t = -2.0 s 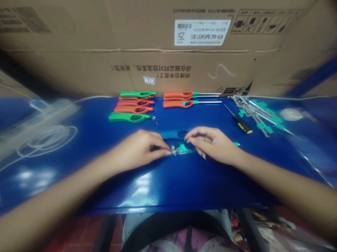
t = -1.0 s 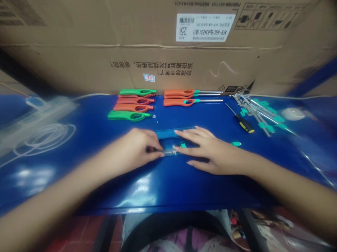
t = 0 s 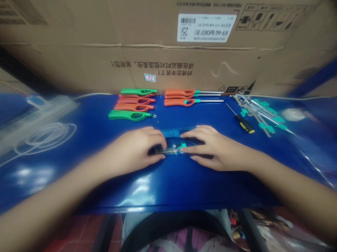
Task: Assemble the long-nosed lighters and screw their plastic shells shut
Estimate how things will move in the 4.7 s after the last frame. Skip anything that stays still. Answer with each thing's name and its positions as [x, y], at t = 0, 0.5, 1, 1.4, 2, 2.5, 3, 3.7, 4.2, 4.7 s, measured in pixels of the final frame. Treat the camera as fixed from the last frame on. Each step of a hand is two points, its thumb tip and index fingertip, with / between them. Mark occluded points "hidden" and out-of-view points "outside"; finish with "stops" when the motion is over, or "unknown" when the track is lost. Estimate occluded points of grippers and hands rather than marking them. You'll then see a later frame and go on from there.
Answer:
blue long-nosed lighter: [178, 149] [181, 148] [181, 145] [181, 145] [181, 145] [180, 146] [182, 143] [183, 141] [181, 144] [180, 143]
blue plastic shell half: [173, 133] [175, 133] [187, 123] [182, 132] [179, 143] [178, 144] [180, 141] [181, 140] [179, 142] [178, 143]
left hand: [163, 155]/[165, 151] [164, 153]/[166, 152] [164, 150]/[168, 143] [166, 139]/[174, 129] [165, 150]/[170, 142] [164, 151]/[168, 145] [167, 149]/[169, 144] [172, 146]/[172, 142] [177, 151]/[177, 143] [178, 151]/[177, 144]
right hand: [196, 158]/[181, 154] [201, 138]/[186, 136] [201, 128]/[202, 129] [199, 129]/[195, 127] [192, 150]/[186, 139] [190, 150]/[184, 138] [193, 146]/[192, 143] [194, 143]/[195, 141] [191, 152]/[184, 139] [190, 146]/[183, 141]

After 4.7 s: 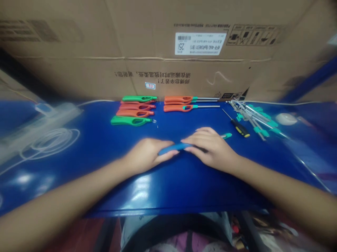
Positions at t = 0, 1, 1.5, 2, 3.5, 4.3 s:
blue long-nosed lighter: [179, 147] [179, 140] [177, 132] [181, 141] [186, 144] [185, 141]
blue plastic shell half: [176, 146] [176, 139] [173, 132] [177, 141] [182, 144] [180, 141]
left hand: [177, 154]/[176, 148] [167, 146]/[169, 139] [164, 140]/[164, 133] [169, 148]/[172, 141] [173, 152]/[175, 140] [169, 148]/[172, 138]
right hand: [188, 149]/[182, 144] [197, 142]/[194, 130] [215, 130]/[214, 126] [195, 144]/[189, 137] [202, 141]/[202, 141] [240, 132]/[236, 123]

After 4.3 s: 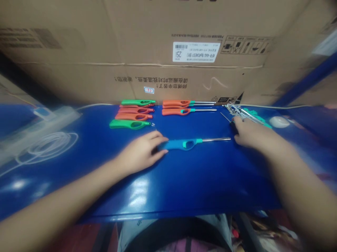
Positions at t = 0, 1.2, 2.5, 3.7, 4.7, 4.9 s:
blue long-nosed lighter: [182, 144] [183, 149] [193, 151] [193, 151] [189, 152] [190, 152]
blue plastic shell half: [178, 144] [180, 149] [189, 152] stops
black and yellow screwdriver: [234, 128] [192, 136] [204, 128] [209, 132] [191, 132] [199, 127]
left hand: [167, 151]/[170, 141] [171, 158]/[173, 148] [174, 155]/[176, 153] [177, 161]/[177, 163] [183, 168]/[182, 168] [183, 171]/[184, 160]
right hand: [236, 135]/[232, 126] [188, 139]/[184, 131] [216, 111]/[206, 125] [216, 120]/[210, 129] [190, 144]/[195, 114] [193, 140]/[203, 110]

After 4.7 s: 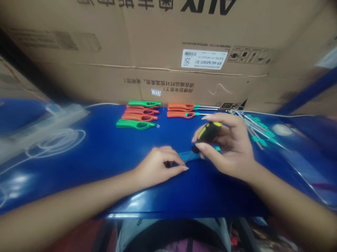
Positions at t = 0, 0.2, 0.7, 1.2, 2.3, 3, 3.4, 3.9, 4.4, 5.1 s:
blue long-nosed lighter: [194, 155] [195, 155] [196, 155] [195, 155] [198, 155] [209, 155] stops
blue plastic shell half: [191, 155] [193, 154] [193, 154] [192, 155] [195, 155] [205, 155] stops
black and yellow screwdriver: [207, 135] [213, 131] [209, 131] [205, 134] [200, 133] [213, 132] [210, 132] [214, 134] [218, 135] [222, 140]
left hand: [187, 170]/[187, 170] [188, 172]/[189, 162] [183, 166]/[189, 150] [183, 166]/[189, 151] [184, 166]/[190, 153] [198, 167]/[205, 155] stops
right hand: [198, 147]/[205, 119] [201, 143]/[213, 115] [198, 141]/[208, 115] [195, 146]/[205, 120] [202, 140]/[196, 116] [222, 130]/[207, 115] [218, 132]/[203, 116] [210, 136]/[205, 126] [212, 136]/[206, 122] [212, 138]/[208, 131]

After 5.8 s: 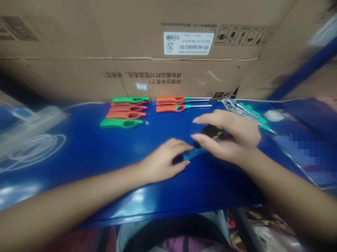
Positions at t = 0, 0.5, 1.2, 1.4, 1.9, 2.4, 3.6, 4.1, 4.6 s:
blue long-nosed lighter: [198, 151] [199, 150] [216, 141] [215, 141] [207, 141] [201, 147] [203, 154] [203, 153] [190, 143]
blue plastic shell half: [195, 152] [196, 150] [200, 146] [202, 144] [205, 141] [198, 148] [198, 154] [197, 152] [187, 143]
black and yellow screwdriver: [210, 134] [203, 131] [145, 178] [194, 223] hidden hidden hidden outside [194, 104]
left hand: [190, 162]/[197, 151] [190, 162]/[197, 151] [188, 161]/[195, 153] [185, 159]/[189, 156] [187, 163]/[192, 156] [187, 160]/[194, 148] [182, 160]/[190, 149] [182, 161]/[189, 149] [179, 151]/[185, 140]
right hand: [197, 136]/[191, 127] [208, 125]/[189, 113] [179, 147]/[179, 149] [174, 145]/[178, 149] [189, 206]/[186, 184] [194, 210]/[186, 210] unknown

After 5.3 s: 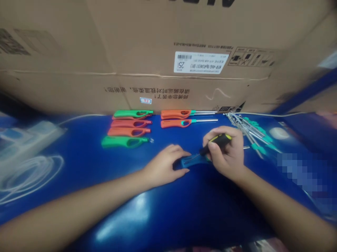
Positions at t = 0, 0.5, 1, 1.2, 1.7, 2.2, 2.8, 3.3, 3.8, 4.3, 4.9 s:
black and yellow screwdriver: [216, 143] [217, 147] [199, 144] [194, 140] [202, 144] [201, 145] [207, 141] [202, 145] stops
right hand: [210, 143]/[215, 134] [208, 148]/[212, 140] [196, 148]/[188, 137] [190, 144]/[182, 135] [197, 148]/[192, 139] [197, 148]/[192, 142] [200, 146]/[196, 139] [199, 149]/[193, 146] stops

